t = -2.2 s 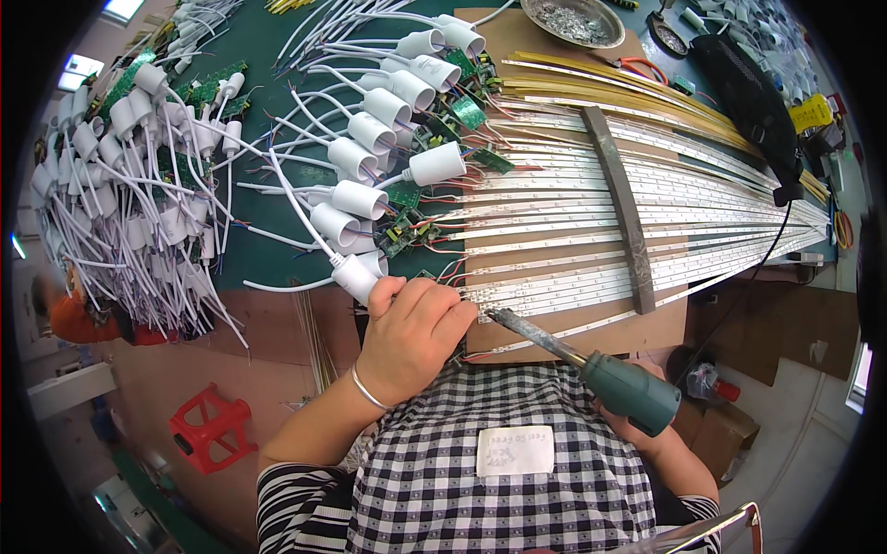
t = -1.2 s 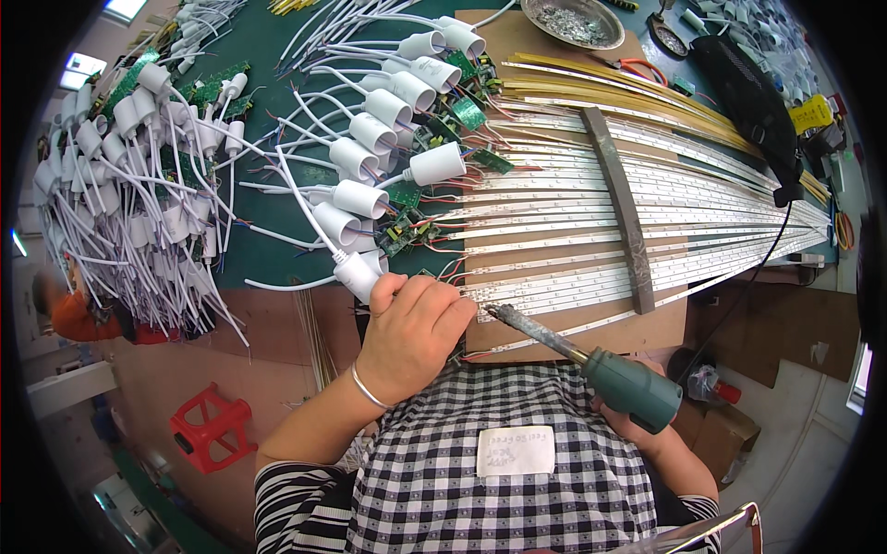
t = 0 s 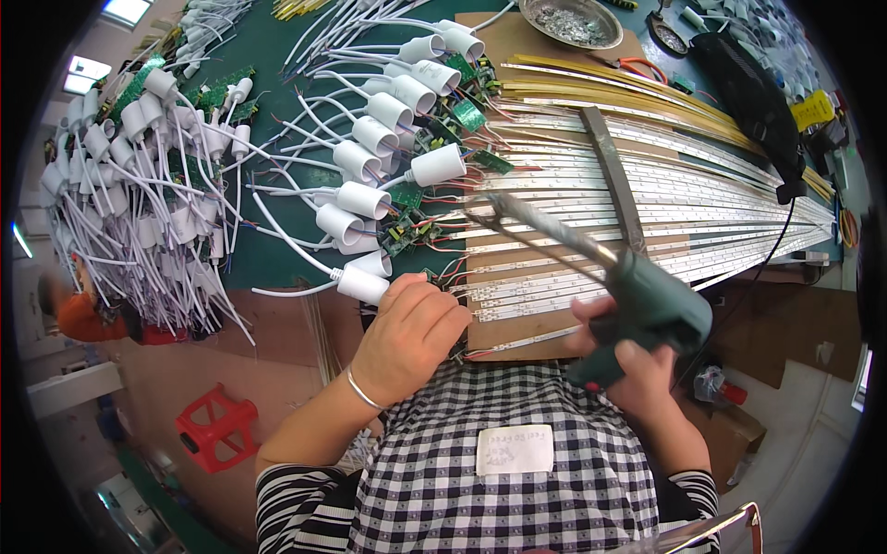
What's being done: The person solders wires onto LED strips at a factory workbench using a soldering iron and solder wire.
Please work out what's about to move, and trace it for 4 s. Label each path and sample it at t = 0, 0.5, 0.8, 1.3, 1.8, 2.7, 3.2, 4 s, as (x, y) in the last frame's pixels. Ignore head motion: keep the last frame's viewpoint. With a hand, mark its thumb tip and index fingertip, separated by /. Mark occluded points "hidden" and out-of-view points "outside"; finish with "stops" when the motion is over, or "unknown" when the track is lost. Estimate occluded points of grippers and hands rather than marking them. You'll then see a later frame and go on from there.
green soldering gun: (638, 291) (610, 263) (606, 261) (625, 287) (615, 379) (650, 319) (609, 271) (621, 376)
white end cap with cable and green driver board: (363, 285) (366, 299) (373, 310) stops
right hand: (618, 349)/(600, 286) (593, 321)/(580, 261) (590, 320)/(577, 260) (600, 344)/(583, 287) (606, 407)/(603, 390) (628, 366)/(621, 306) (590, 334)/(586, 251) (610, 409)/(604, 384)

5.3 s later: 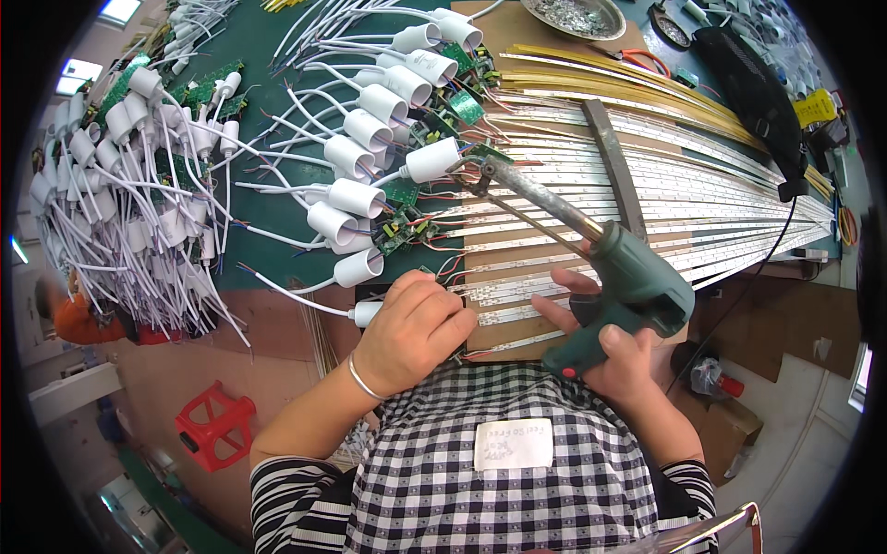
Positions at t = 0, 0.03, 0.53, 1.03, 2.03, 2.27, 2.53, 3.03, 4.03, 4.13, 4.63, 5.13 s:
green soldering gun: (622, 266) (620, 264) (618, 267) (616, 269) (664, 343) (627, 384) (617, 379) (611, 377) (609, 378) (607, 379) (617, 378) (609, 376)

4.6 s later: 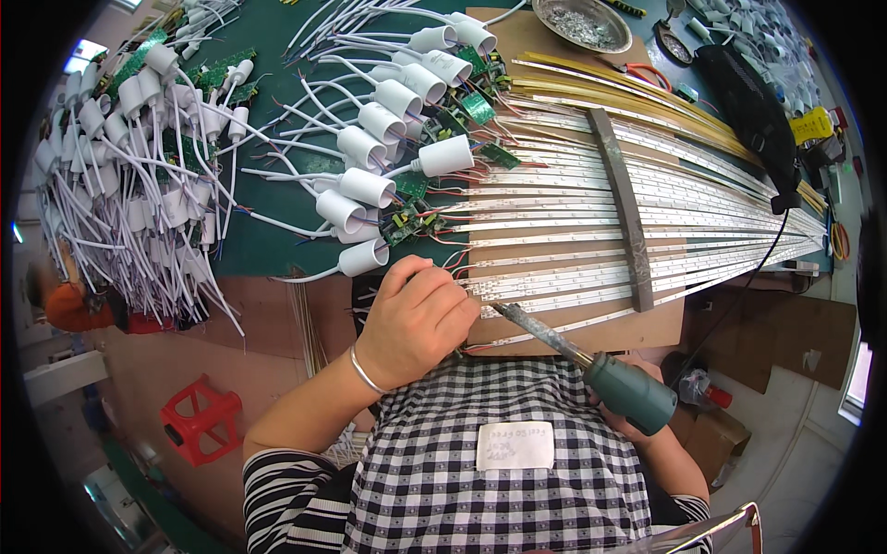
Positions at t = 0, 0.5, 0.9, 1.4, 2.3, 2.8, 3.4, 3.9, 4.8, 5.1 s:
green soldering gun: (611, 379) (604, 377) (599, 378) (631, 366) (627, 362) (629, 360) (635, 354) (680, 330) (700, 325) (710, 324)
right hand: (599, 398)/(594, 377) (589, 401)/(592, 369) (581, 405)/(592, 367) (615, 385)/(602, 355) (608, 376)/(597, 359) (610, 387)/(597, 350) (614, 382)/(603, 344) (660, 361)/(643, 326) (676, 356)/(664, 317) (691, 354)/(675, 314)

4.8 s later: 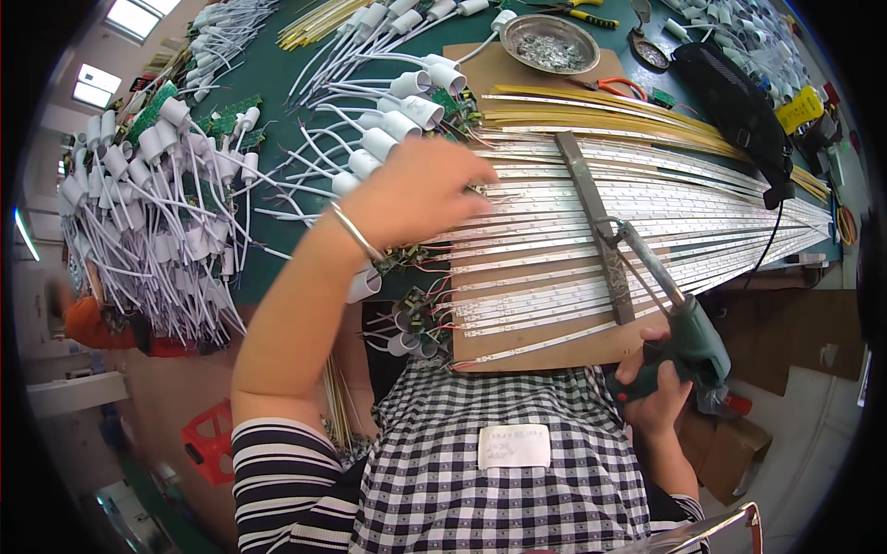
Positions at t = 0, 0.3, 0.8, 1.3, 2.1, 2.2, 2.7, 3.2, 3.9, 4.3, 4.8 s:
green soldering gun: (689, 334) (698, 332) (722, 331) (725, 319) (706, 320) (708, 322) (705, 324) (650, 371) (628, 394) (624, 393) (611, 398)
white end cap with cable and green driver board: hidden hidden hidden (433, 225) (393, 225) (394, 226) (369, 269) (347, 311) (372, 327) (366, 328) (369, 335)
left hand: (480, 193)/(480, 171) (415, 31)/(408, 31) outside (314, 221)/(333, 212) (498, 220)/(494, 216) (499, 221)/(496, 215) (482, 208)/(479, 206) (438, 348)/(448, 335) (446, 358)/(455, 349) stops
right hand: (663, 366)/(652, 328) (678, 363)/(663, 324) (694, 363)/(693, 318) (706, 356)/(699, 308) (683, 362)/(675, 310) (681, 365)/(672, 313) (678, 367)/(671, 316) (631, 404)/(613, 364) (603, 415)/(593, 394) (605, 420)/(598, 390) (592, 416)/(591, 402)

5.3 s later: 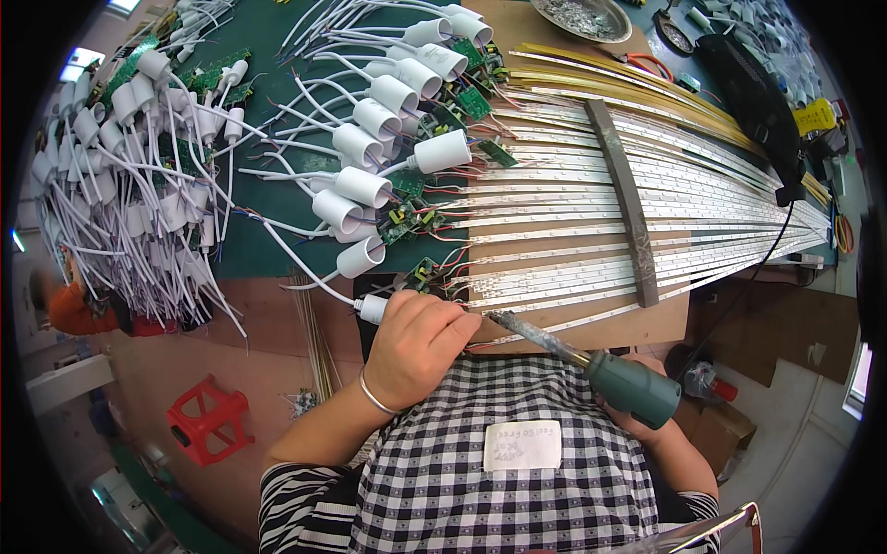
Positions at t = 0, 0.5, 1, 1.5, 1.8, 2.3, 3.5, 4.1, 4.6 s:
right hand: (594, 399)/(598, 384) (603, 400)/(601, 379) (592, 420)/(604, 365) (611, 402)/(612, 362) (614, 400)/(608, 371) (603, 420)/(609, 375) (599, 417)/(607, 367) (595, 407)/(601, 365) (594, 415)/(602, 364)

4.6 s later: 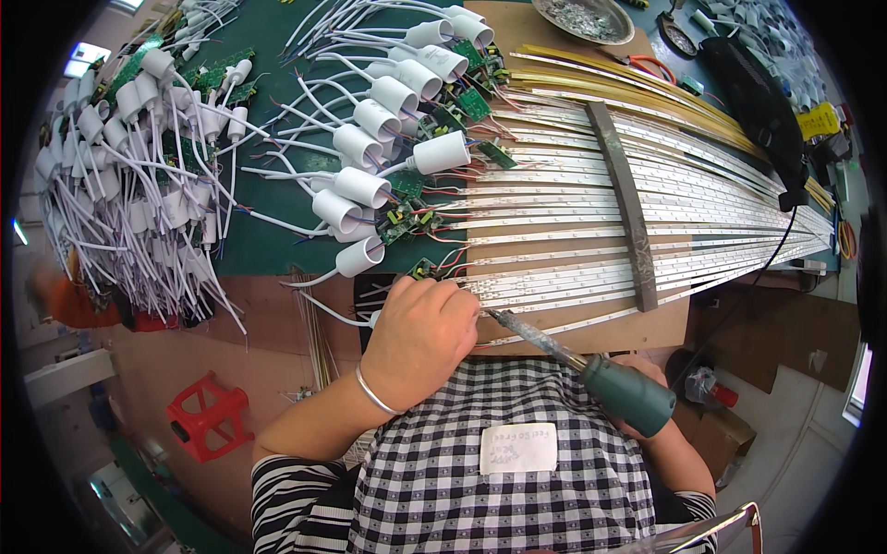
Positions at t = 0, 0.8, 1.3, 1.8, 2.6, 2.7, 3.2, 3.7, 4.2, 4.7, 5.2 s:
green soldering gun: (610, 381) (613, 382) (605, 381) (623, 378) (662, 349) (662, 348) (662, 350) (663, 349) (644, 368) (613, 375) (610, 376)
right hand: (591, 418)/(600, 367) (593, 419)/(601, 369) (584, 424)/(599, 368) (609, 400)/(603, 374) (640, 383)/(623, 339) (639, 384)/(622, 339) (639, 382)/(621, 343) (640, 382)/(624, 340) (633, 395)/(618, 361) (599, 396)/(599, 383) (596, 397)/(596, 379)

